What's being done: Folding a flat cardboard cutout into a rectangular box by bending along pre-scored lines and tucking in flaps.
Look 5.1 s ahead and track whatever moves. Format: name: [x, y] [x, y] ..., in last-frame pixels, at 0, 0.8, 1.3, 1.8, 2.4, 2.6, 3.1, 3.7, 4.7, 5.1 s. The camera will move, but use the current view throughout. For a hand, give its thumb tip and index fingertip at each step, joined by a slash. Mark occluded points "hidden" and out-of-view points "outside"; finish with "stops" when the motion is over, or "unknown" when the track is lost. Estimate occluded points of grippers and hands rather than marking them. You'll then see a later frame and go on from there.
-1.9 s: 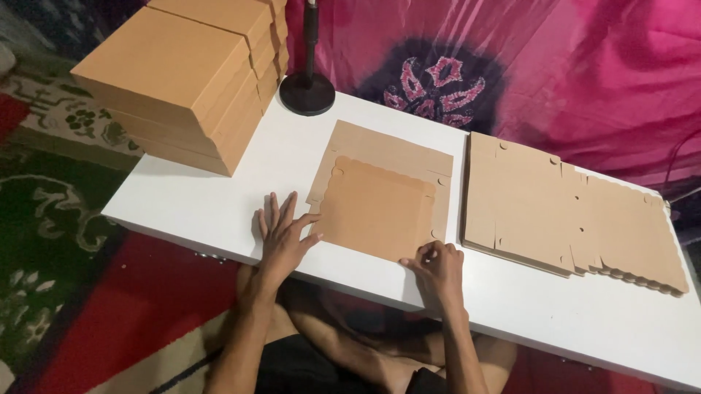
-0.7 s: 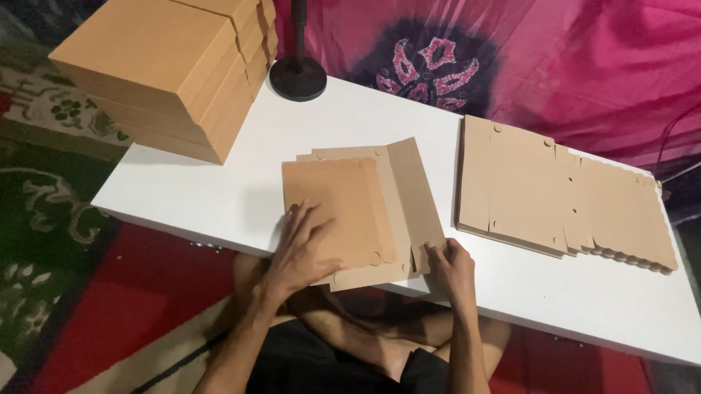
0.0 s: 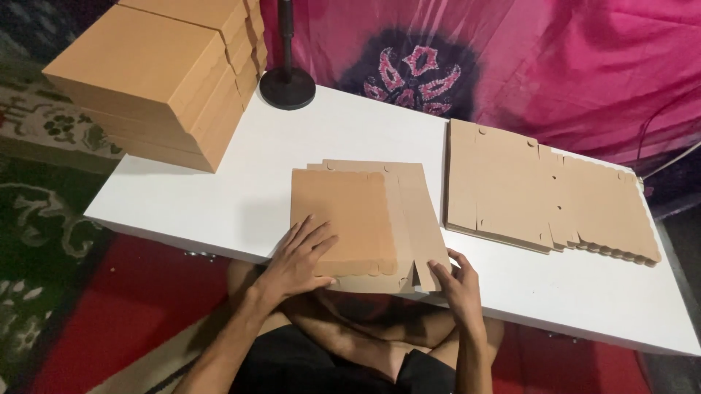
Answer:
brown cardboard box cutout with scalloped lid: [367, 227] [356, 216] [342, 212] [342, 214] [340, 208] [341, 209] [336, 214] [332, 210] [326, 206] [326, 207]
left hand: [330, 281]/[335, 236] [283, 238]/[281, 248] [305, 266]/[297, 259] [309, 256]/[312, 251] [360, 240]/[355, 242] [366, 245]/[361, 249] [373, 257]/[361, 259] [370, 250]/[361, 254] [397, 233]/[403, 232] [397, 235]/[404, 231]
right hand: [433, 264]/[440, 252] [445, 267]/[452, 254] [438, 298]/[445, 258] [455, 269]/[454, 258] [415, 255]/[424, 237] [416, 257]/[442, 233] [411, 257]/[427, 236] [393, 244]/[431, 222] [415, 246]/[425, 238] [413, 245]/[421, 238]

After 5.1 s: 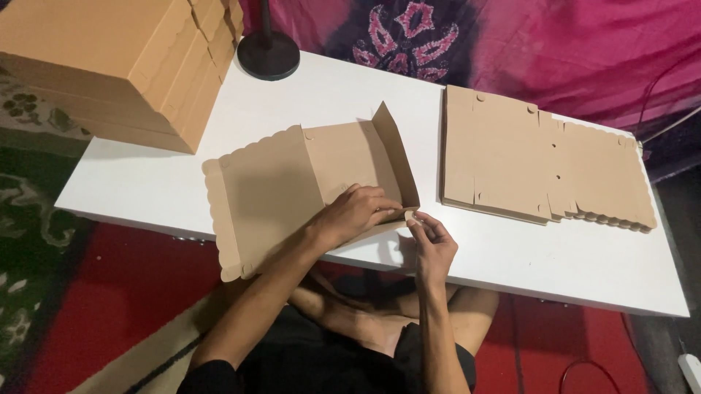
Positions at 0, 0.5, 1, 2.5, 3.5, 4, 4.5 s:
left hand: [391, 213]/[399, 208] [394, 220]/[402, 215] [391, 220]/[399, 216] [391, 229]/[396, 222] [330, 223]/[325, 224] stops
right hand: [409, 222]/[416, 214] [408, 219]/[414, 214] [412, 230]/[420, 201] [406, 228]/[407, 226] [326, 238]/[332, 235] [328, 232]/[332, 235] [333, 230]/[336, 229]

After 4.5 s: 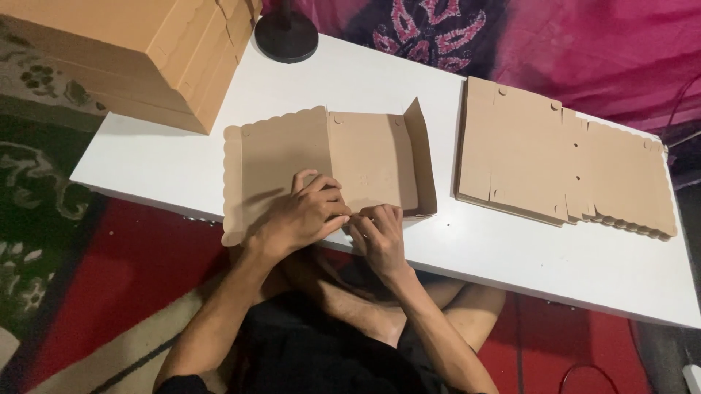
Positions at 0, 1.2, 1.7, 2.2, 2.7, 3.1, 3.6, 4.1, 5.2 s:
brown cardboard box cutout with scalloped lid: [332, 167] [331, 169] [330, 173] [331, 171] [336, 173] [356, 178] [334, 164] [354, 168] [422, 192]
left hand: [344, 218]/[341, 218] [341, 219]/[338, 218] [343, 217]/[339, 216] [344, 221]/[338, 219] [348, 220]/[350, 218] [339, 228]/[336, 232] [303, 184]/[304, 167] [292, 167]/[306, 161] [339, 235]/[344, 198]
right hand: [348, 220]/[351, 220] [352, 218]/[356, 227] [352, 223]/[355, 227] [359, 228]/[358, 224] [414, 231]/[413, 227] [449, 181]/[459, 164] [427, 220]/[424, 211] [437, 170]/[437, 169] [477, 226]/[481, 243]

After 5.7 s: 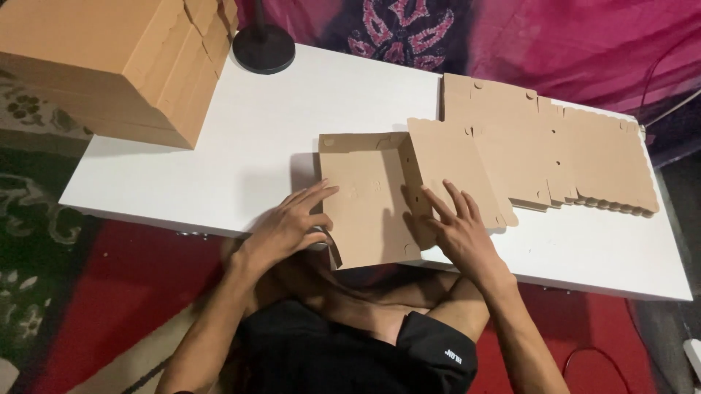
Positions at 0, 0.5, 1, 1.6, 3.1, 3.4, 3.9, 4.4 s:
left hand: [323, 239]/[325, 228] [299, 221]/[301, 221] [330, 252]/[344, 197] [331, 249]/[344, 198] [343, 229]/[342, 225] [345, 229]/[341, 227] [338, 233]/[336, 228] [337, 227]/[336, 224]
right hand: [443, 232]/[423, 221] [423, 246]/[407, 232] [408, 253]/[408, 236] [422, 229]/[418, 230] [395, 226]/[405, 208] [401, 225]/[401, 220] [361, 244]/[363, 217] [338, 232]/[344, 230]

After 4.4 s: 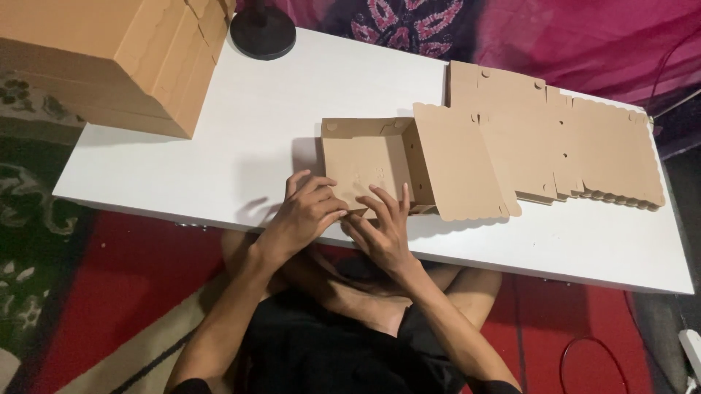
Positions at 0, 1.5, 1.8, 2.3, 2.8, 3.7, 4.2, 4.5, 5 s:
left hand: [343, 213]/[342, 211] [343, 208]/[345, 205] [344, 210]/[347, 210] [343, 212]/[344, 211] [344, 221]/[344, 212] [337, 209]/[336, 208] [333, 209]/[331, 211] [348, 219]/[343, 202] [424, 196]/[426, 190]
right hand: [343, 219]/[349, 216] [349, 223]/[353, 225] [350, 223]/[354, 227] [350, 217]/[355, 225] [346, 214]/[351, 213] [352, 207]/[355, 214] [351, 211]/[351, 214] [396, 213]/[401, 190] [426, 208]/[428, 201]

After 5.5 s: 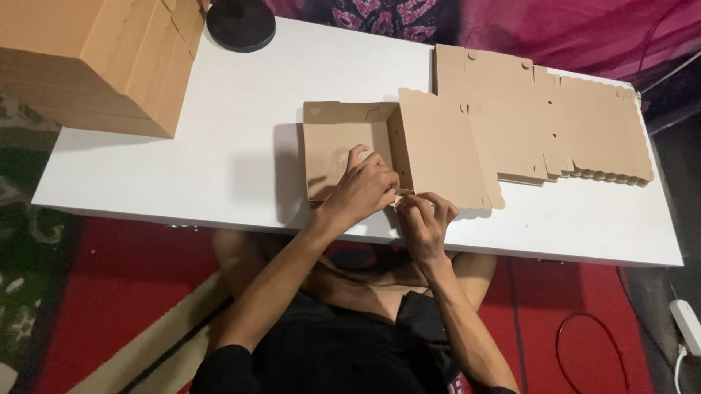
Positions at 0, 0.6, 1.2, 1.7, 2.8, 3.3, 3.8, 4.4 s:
brown cardboard box cutout with scalloped lid: [396, 151] [395, 152] [391, 151] [388, 149] [386, 150] [349, 154] [352, 152] [331, 154]
left hand: [391, 190]/[389, 193] [388, 192]/[388, 196] [387, 204]/[389, 197] [384, 198]/[383, 200] [382, 196]/[380, 200] [335, 211]/[337, 186] [396, 212]/[394, 211] [416, 204]/[414, 196]
right hand: [401, 198]/[400, 214] [396, 199]/[400, 216] [396, 197]/[403, 193] [392, 198]/[397, 195] [397, 200]/[395, 199] [437, 230]/[449, 192] [451, 215]/[449, 217] [435, 209]/[438, 197]

